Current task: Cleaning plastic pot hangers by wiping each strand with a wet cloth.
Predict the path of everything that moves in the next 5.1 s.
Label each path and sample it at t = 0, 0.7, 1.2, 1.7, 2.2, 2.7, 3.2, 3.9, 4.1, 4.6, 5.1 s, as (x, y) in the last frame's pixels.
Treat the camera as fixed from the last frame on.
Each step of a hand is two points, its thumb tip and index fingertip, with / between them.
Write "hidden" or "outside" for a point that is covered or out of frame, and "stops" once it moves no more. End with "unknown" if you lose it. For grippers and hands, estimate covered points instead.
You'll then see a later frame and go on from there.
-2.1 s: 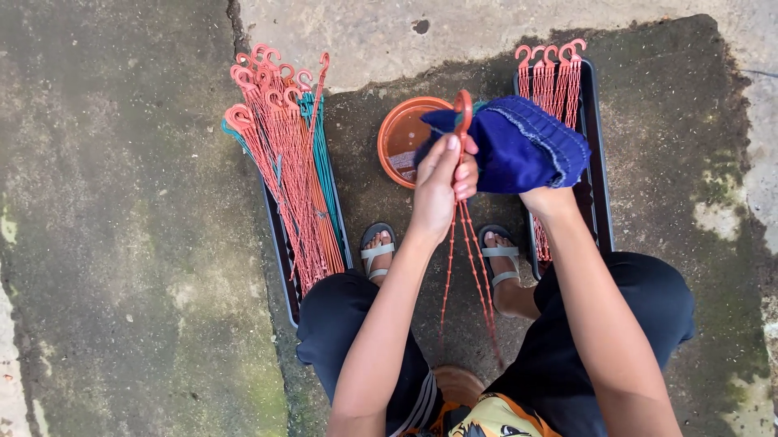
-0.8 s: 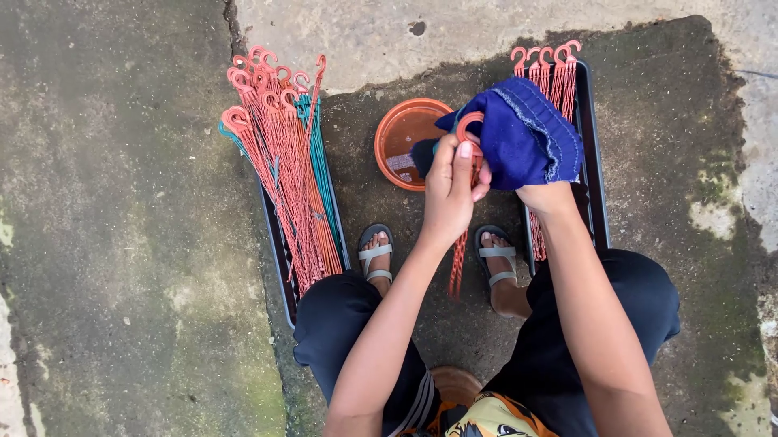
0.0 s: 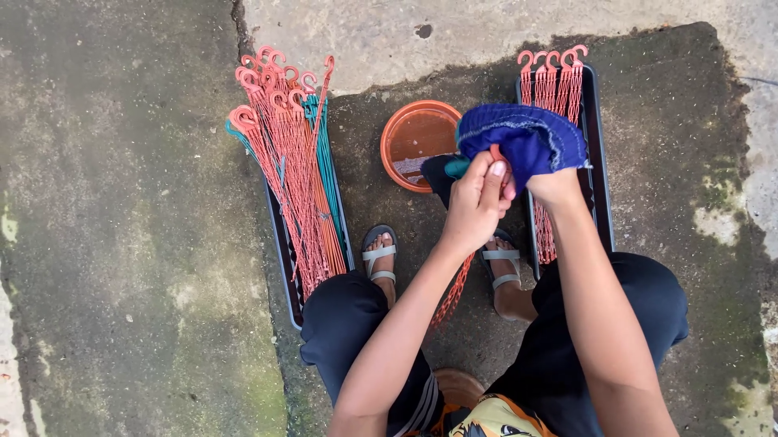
orange plastic pot hanger: (474, 243) (485, 238) (481, 252) (479, 244) (478, 244) (473, 238) (476, 245) (467, 236) (464, 238) (462, 239) (464, 187)
blue and teal cloth: (517, 143) (568, 129) (541, 149) (539, 149) (525, 159) (532, 149) (517, 154) (515, 166) (508, 165) (506, 172) (512, 154)
left hand: (499, 165)/(513, 173) (484, 157)/(491, 128) (493, 161)/(492, 124) (487, 163)/(486, 127) (479, 157)/(475, 119) (489, 160)/(487, 119) (482, 161)/(478, 123) (471, 158)/(469, 117) (467, 157)/(464, 113) (463, 161)/(463, 119) (447, 119)/(453, 96)
right hand: (516, 149)/(505, 160) (574, 125)/(572, 93) (512, 124)/(496, 128) (484, 154)/(496, 125) (486, 155)/(495, 126) (490, 147)/(487, 122) (482, 148)/(486, 122) (483, 156)/(471, 138) (479, 158)/(472, 148) (480, 150)/(477, 136) (494, 135)/(500, 113)

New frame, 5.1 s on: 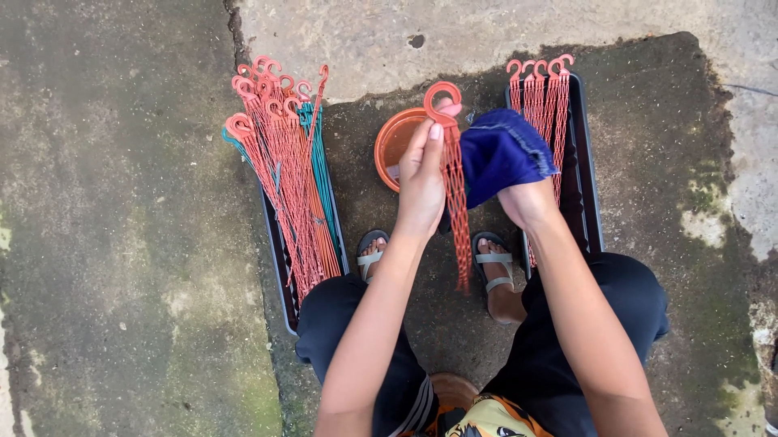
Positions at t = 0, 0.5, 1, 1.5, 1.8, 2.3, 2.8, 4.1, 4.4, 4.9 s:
orange plastic pot hanger: (456, 188) (477, 197) (462, 194) (438, 156) (439, 196) (439, 172) (441, 185) (470, 181) (471, 203) (478, 203)
blue and teal cloth: (501, 155) (497, 157) (481, 170) (499, 155) (510, 157) (524, 146) (522, 169) (490, 181) (490, 180) (502, 176)
left hand: (438, 123)/(444, 101) (481, 109)/(492, 106) (463, 91)/(485, 104) (428, 89)/(444, 84) (419, 89)/(439, 90) (428, 95)/(447, 90) (424, 100)/(442, 95) (460, 103)/(458, 82) (479, 112)/(478, 101) (487, 116)/(485, 104)
right hand: (483, 137)/(489, 117) (468, 136)/(483, 111) (447, 149)/(461, 136) (515, 121)/(518, 124) (521, 122)/(519, 111) (585, 122)/(552, 110) (604, 102)/(591, 97) (465, 181)/(471, 179) (469, 141)/(475, 153) (465, 132)/(481, 147)

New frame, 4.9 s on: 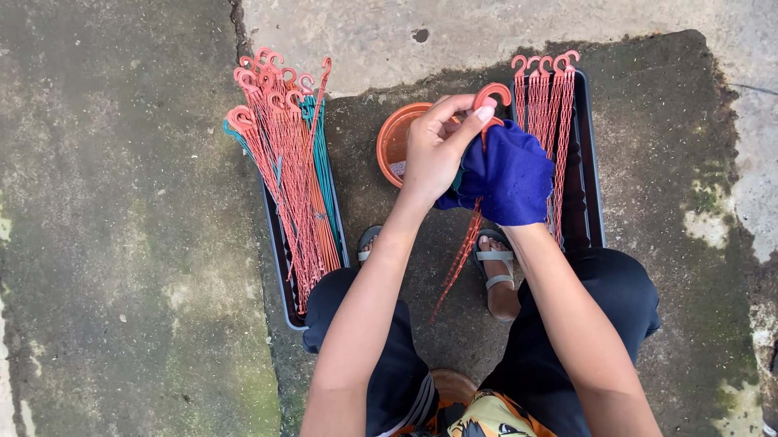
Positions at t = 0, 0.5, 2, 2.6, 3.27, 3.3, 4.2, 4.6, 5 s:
orange plastic pot hanger: (479, 200) (479, 199) (485, 167) (459, 151) (466, 142) (468, 139) (475, 133) (457, 139) (453, 135)
blue and teal cloth: (503, 174) (495, 178) (495, 185) (484, 183) (483, 185) (484, 185) (491, 183) (483, 182) (481, 184)
left hand: (490, 112)/(488, 101) (469, 97)/(471, 93) (495, 119)/(493, 112) (475, 111)/(473, 103) (481, 110)/(476, 105) (481, 110)/(477, 106) (481, 121)/(482, 115) (470, 110)/(468, 103) (466, 108)/(464, 99)
right hand: (467, 128)/(483, 144) (481, 125)/(485, 142) (492, 133)/(485, 141) (474, 137)/(463, 152) (466, 140)/(457, 155) (465, 140)/(456, 155) (465, 143)/(458, 157) (469, 140)/(462, 154) (462, 140)/(456, 153)

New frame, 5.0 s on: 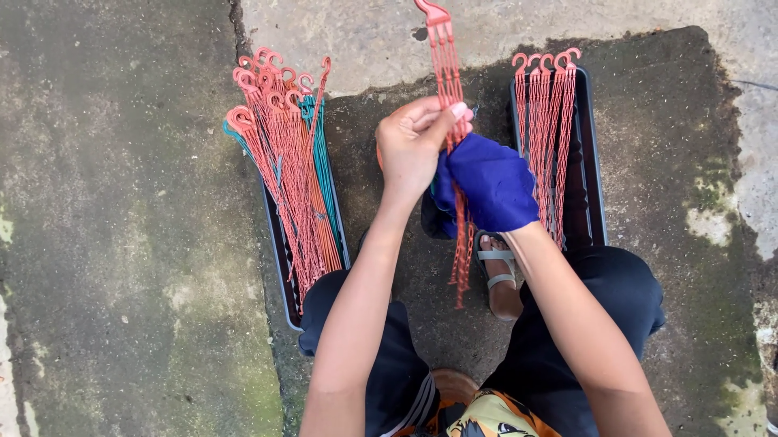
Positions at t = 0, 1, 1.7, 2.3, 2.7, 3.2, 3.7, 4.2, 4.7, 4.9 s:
orange plastic pot hanger: (456, 136) (453, 137) (460, 127) (462, 125) (460, 128) (471, 127) (469, 142) (468, 129) (450, 106) (447, 109)
blue and teal cloth: (484, 185) (479, 188) (483, 184) (487, 183) (483, 187) (489, 182) (494, 162) (490, 170) (473, 172) (474, 170)
left hand: (469, 108)/(467, 99) (464, 104)/(463, 99) (464, 103)/(463, 98) (475, 120)/(466, 104) (465, 107)/(454, 89) (478, 107)/(466, 88) (482, 112)/(478, 109) (487, 116)/(479, 106) (466, 99)/(459, 93) (463, 105)/(459, 97)
right hand: (464, 140)/(459, 154) (459, 148)/(455, 162) (456, 148)/(452, 162) (461, 151)/(458, 164) (455, 151)/(452, 165) (456, 147)/(453, 161) (462, 124)/(460, 138) (458, 132)/(456, 148) (443, 140)/(440, 157) (437, 138)/(435, 155)

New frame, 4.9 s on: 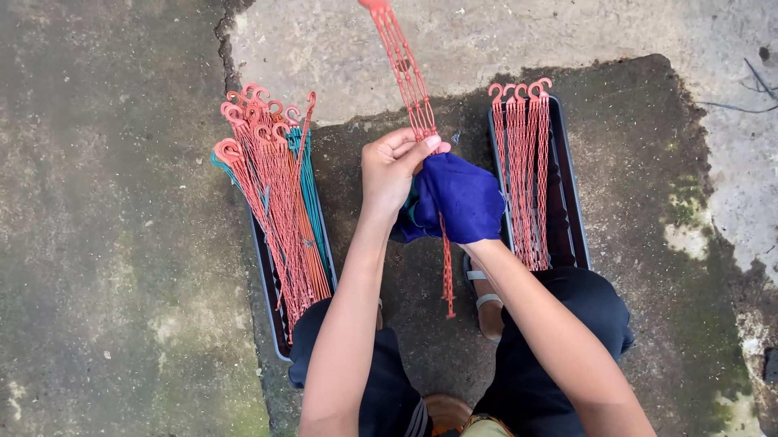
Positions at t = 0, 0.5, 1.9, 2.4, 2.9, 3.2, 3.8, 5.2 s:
orange plastic pot hanger: (427, 143) (407, 137) (410, 128) (427, 136) (430, 135) (418, 137) (407, 133) (414, 122)
blue and teal cloth: (456, 199) (443, 210) (450, 202) (474, 191) (471, 191) (457, 195) (447, 207) (452, 200)
left hand: (441, 140)/(437, 132) (416, 121)/(412, 110) (421, 134)/(409, 119) (440, 152)/(435, 135) (444, 152)/(438, 134) (433, 141)/(426, 124) (416, 142)/(410, 122) (431, 136)/(427, 125)
right hand: (420, 169)/(418, 185) (411, 171)/(410, 187) (428, 175)/(425, 183) (437, 165)/(436, 177) (430, 168)/(431, 184) (434, 166)/(439, 184) (405, 213)/(422, 217) (407, 197)/(413, 208)

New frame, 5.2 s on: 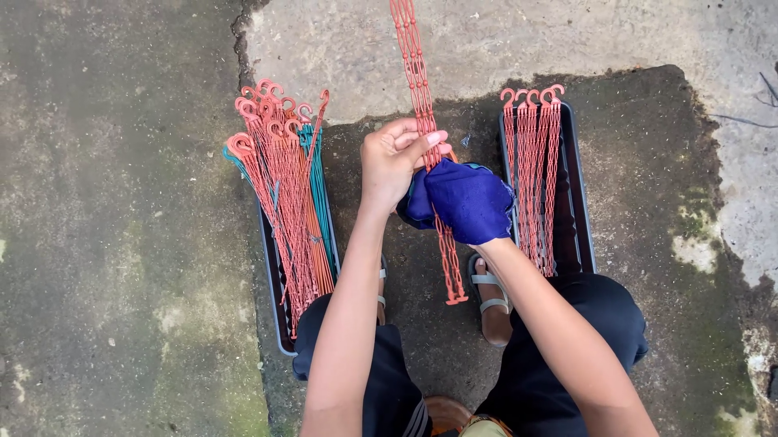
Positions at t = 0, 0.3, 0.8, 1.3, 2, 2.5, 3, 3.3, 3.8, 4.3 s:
orange plastic pot hanger: (425, 121) (425, 119) (423, 109) (425, 116) (419, 111) (414, 108) (410, 111) (415, 112) (432, 108) (442, 102)
left hand: (442, 137)/(438, 125) (440, 135)/(438, 125) (436, 128)/(434, 114) (442, 141)/(437, 121) (433, 133)/(428, 110) (429, 128)/(424, 104) (425, 127)/(417, 100) (427, 127)/(418, 98) (445, 128)/(437, 99) (459, 133)/(454, 110)
right hand: (415, 196)/(421, 207) (415, 190)/(420, 202) (421, 185)/(420, 198) (434, 180)/(428, 193) (431, 181)/(419, 193) (432, 171)/(437, 184) (430, 192)/(445, 186) (431, 190)/(441, 185) (434, 187)/(436, 184) (440, 183)/(433, 182)

